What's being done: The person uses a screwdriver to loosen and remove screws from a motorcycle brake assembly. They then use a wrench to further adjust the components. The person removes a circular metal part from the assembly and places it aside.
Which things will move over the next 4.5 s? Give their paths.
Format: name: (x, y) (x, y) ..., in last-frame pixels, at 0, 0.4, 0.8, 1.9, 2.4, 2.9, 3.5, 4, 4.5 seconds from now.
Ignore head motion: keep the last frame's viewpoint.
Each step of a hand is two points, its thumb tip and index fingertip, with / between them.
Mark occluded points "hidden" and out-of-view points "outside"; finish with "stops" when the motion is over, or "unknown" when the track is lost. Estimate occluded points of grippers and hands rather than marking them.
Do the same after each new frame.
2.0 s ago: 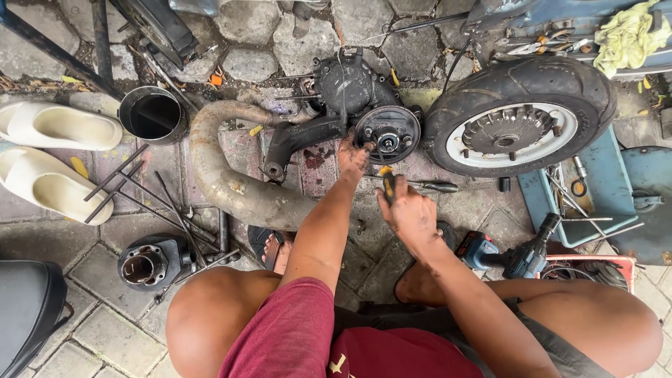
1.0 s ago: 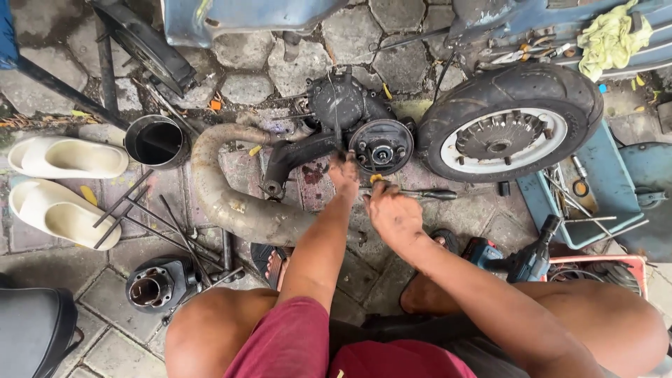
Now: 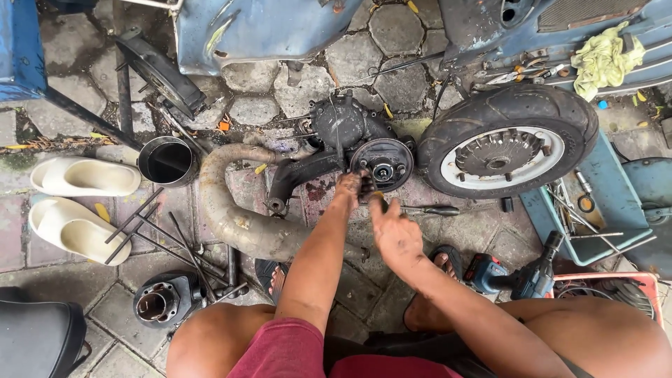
left hand: (364, 173)/(364, 178) (349, 162)/(346, 166) (349, 169)/(350, 166) (369, 172)/(366, 162) (368, 177)/(365, 167) (369, 176)/(366, 164) (365, 173)/(362, 163) stops
right hand: (373, 223)/(378, 210) (367, 213)/(386, 204) (369, 218)/(386, 203) (377, 217)/(391, 201) (376, 215)/(390, 198) (376, 216)/(388, 203) (378, 215)/(391, 201) (381, 213)/(393, 198) (390, 211)/(394, 197)

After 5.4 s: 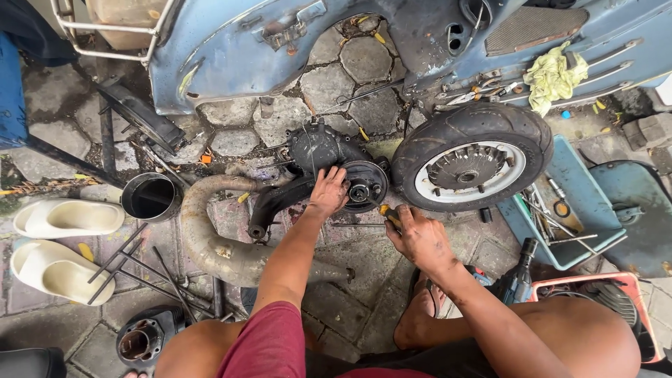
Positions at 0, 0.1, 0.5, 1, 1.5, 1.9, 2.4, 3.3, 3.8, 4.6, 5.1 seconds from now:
screwdriver with black and yellow handle: (388, 213) (390, 212) (393, 212) (390, 210) (400, 205) (399, 200) (409, 195) (645, 213) (601, 363) hidden hidden
round black metal brake backing plate: (361, 186) (361, 186) (361, 186) (361, 186) (357, 182) (358, 180) (358, 192) (549, 201) (641, 311) (582, 311) (570, 291)
left hand: (343, 198)/(340, 186) (341, 200)/(338, 188) (345, 196)/(342, 181) (344, 198)/(339, 182) (342, 194)/(325, 184) (332, 188)/(331, 185) (331, 193)/(332, 187) (503, 179)/(508, 173) (583, 259)/(586, 246) (358, 154)/(355, 150) (316, 180)/(316, 179)
right hand: (386, 225)/(401, 214) (388, 226)/(403, 216) (391, 222)/(408, 214) (390, 223)/(403, 214) (399, 216)/(414, 205) (397, 209)/(412, 199) (408, 205)/(425, 193) (621, 216)/(628, 215) (622, 338)/(620, 336) (562, 336)/(568, 343) unknown

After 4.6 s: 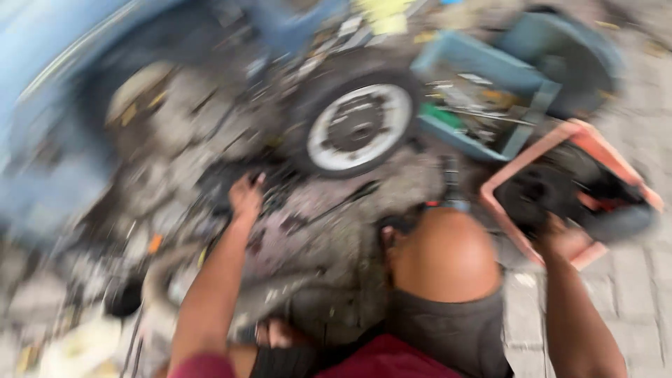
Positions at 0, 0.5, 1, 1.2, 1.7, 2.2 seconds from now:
screwdriver with black and yellow handle: hidden hidden (395, 165) (349, 198) (345, 215) (327, 221)
round black metal brake backing plate: (538, 196) (513, 187) stops
left hand: (261, 176)/(259, 173) (246, 216)/(247, 216) (216, 216)/(223, 211) (195, 203)/(200, 197) (203, 160)/(201, 159) (189, 170)/(195, 160)

